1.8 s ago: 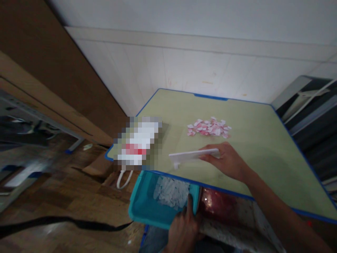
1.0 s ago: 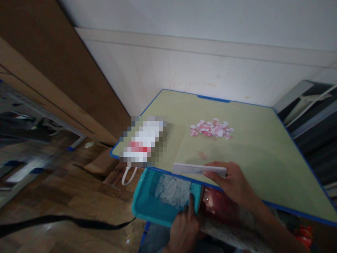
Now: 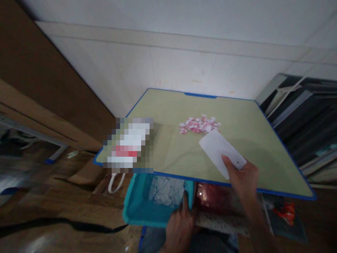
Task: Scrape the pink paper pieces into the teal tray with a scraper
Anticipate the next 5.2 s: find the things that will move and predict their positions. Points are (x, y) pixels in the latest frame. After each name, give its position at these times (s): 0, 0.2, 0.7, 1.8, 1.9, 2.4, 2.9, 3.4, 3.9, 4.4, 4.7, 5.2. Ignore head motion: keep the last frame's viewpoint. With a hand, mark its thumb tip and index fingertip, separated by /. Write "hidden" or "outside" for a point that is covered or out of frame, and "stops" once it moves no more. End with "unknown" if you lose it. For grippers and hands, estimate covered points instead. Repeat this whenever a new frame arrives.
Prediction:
white plastic scraper: (221, 152) (234, 147) (226, 133) (216, 131) (217, 128) (216, 128) (221, 126) (217, 129) (219, 129) (221, 131) (223, 129) (209, 131)
left hand: (197, 229)/(196, 204) (196, 229)/(195, 205) (194, 230)/(195, 204) (192, 230)/(194, 208) (192, 230)/(194, 210) (193, 229)/(194, 209) (194, 229)/(196, 203) (194, 227)/(195, 206) (195, 231)/(195, 203) (194, 229)/(195, 206) (195, 231)/(195, 205) (195, 231)/(194, 209)
right hand: (222, 157)/(221, 158) (239, 154)/(238, 151) (230, 137)/(228, 137) (220, 131)/(216, 130) (221, 131)/(216, 130) (221, 130)/(217, 130) (224, 128)/(222, 130) (221, 130)/(218, 130) (223, 131)/(221, 132) (227, 132)/(226, 134) (228, 130)/(228, 132) (214, 133)/(210, 133)

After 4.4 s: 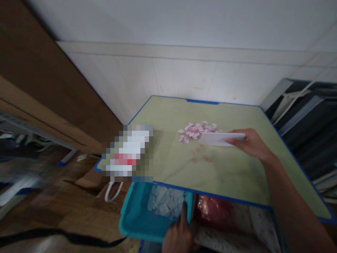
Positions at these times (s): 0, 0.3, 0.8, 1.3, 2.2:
white plastic scraper: (222, 139) (225, 137) (209, 139) (215, 146) (222, 166)
right hand: (228, 141)/(228, 143) (229, 139)/(230, 141) (215, 142)/(211, 141) (221, 147)/(219, 145) (230, 165)/(226, 164)

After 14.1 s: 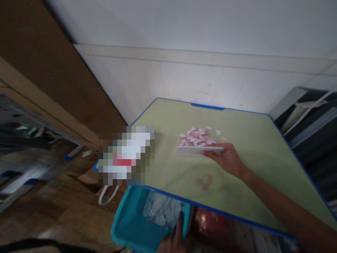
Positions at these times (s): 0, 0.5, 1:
white plastic scraper: (200, 150) (189, 164) (226, 190)
right hand: (204, 154)/(201, 152) (194, 165)/(188, 164) (243, 186)/(229, 187)

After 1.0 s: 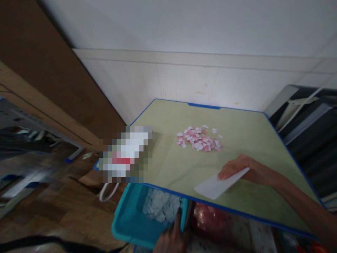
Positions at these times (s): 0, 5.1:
white plastic scraper: (220, 184) (260, 165)
right hand: (235, 179)/(223, 181) (266, 169)/(264, 169)

